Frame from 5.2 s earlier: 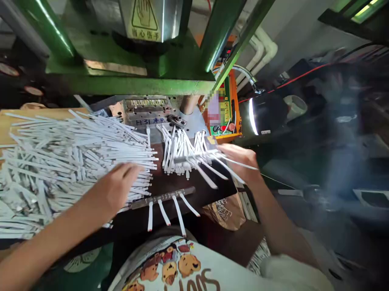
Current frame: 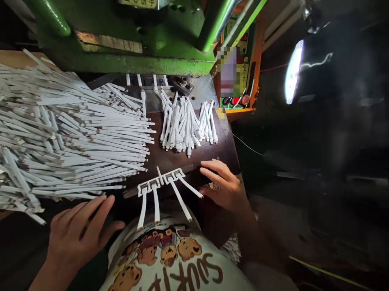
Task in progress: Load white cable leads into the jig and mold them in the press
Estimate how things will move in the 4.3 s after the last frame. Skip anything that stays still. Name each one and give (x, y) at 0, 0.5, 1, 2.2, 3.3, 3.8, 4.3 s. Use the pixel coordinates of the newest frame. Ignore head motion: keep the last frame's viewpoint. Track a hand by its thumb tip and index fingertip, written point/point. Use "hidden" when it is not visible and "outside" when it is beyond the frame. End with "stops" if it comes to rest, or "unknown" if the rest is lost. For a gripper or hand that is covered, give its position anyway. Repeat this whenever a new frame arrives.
metal jig bar: (159, 181) (166, 179) (170, 182) (166, 184) hidden hidden hidden
white plastic runner: (160, 177) (161, 174) (260, 184) hidden hidden hidden hidden
bunch of molded white leads: (167, 200) (175, 197) (177, 202) (179, 213) hidden hidden hidden
left hand: (119, 212)/(114, 196) (134, 192)/(143, 183) (142, 192)/(145, 181) (145, 192)/(151, 182) unknown
right hand: (197, 188)/(197, 169) (166, 150)/(157, 157) (281, 177)/(276, 170) (165, 208)/(160, 196) (53, 225)/(54, 226) unknown

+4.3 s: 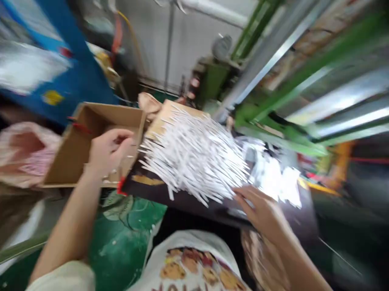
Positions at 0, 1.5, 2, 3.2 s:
white cable lead: hidden (252, 230) (264, 250) (266, 253)
white cable lead: hidden (299, 258) (283, 254) (285, 252)
left hand: (136, 144)/(137, 140) (255, 212)/(272, 212) (253, 228)/(263, 226) (242, 221)/(255, 222)
right hand: (233, 194)/(229, 192) (283, 241)/(277, 239) (278, 235)/(269, 235) (286, 236)/(284, 237)

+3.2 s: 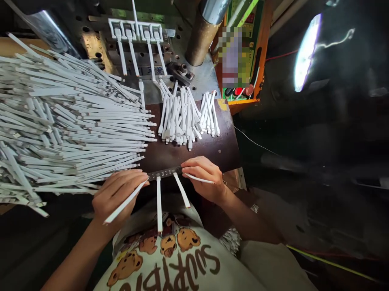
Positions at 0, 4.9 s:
metal jig bar: (165, 173) (139, 32)
white cable lead: (159, 205) (139, 68)
white cable lead: (182, 190) (154, 67)
white cable lead: (125, 203) (123, 67)
white cable lead: (199, 179) (165, 67)
right hand: (186, 172)/(183, 175) (221, 161)/(211, 151)

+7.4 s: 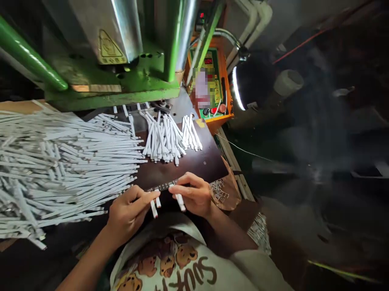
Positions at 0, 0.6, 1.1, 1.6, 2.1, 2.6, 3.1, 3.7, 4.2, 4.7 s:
white cable lead: hidden hidden hidden (140, 210) (162, 211) (159, 208) stops
white cable lead: hidden hidden hidden (183, 184) (177, 202) (176, 200) stops
white cable lead: hidden hidden hidden hidden hidden hidden (102, 229) (147, 214) (146, 210) (146, 210)
white cable lead: hidden hidden hidden hidden hidden hidden (191, 183) (186, 198) stops
left hand: (149, 198)/(161, 193) (136, 162)/(138, 166) (87, 158)/(94, 151) (148, 197)/(153, 193) (153, 198)/(157, 194) (124, 162)/(130, 163) (108, 198)/(115, 182) (144, 202)/(149, 197) (102, 101)/(112, 94) (111, 118)/(116, 115)
right hand: (177, 191)/(170, 191) (152, 146)/(149, 143) (125, 139)/(125, 141) (174, 187)/(172, 188) (173, 191)/(168, 194) (138, 146)/(138, 150) (180, 186)/(179, 188) (179, 187)/(176, 190) unknown

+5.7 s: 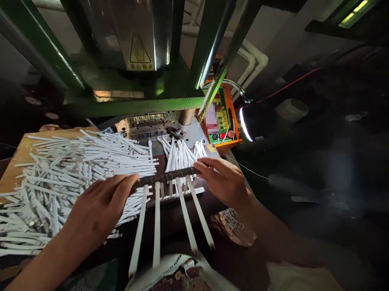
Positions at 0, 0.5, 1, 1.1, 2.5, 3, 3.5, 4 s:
metal jig bar: (169, 174) (175, 198) (175, 198) (175, 198) (175, 198) (175, 198) (175, 198) (184, 206)
white plastic runner: (170, 173) (177, 195) (177, 195) (177, 195) (177, 195) (177, 195) (177, 195) (184, 208)
white cable lead: (157, 225) hidden hidden hidden (146, 134) stops
white cable lead: (187, 217) hidden hidden hidden (157, 132) stops
white cable lead: (139, 230) hidden hidden hidden (139, 135) stops
white cable lead: (201, 212) hidden hidden hidden (164, 131) stops

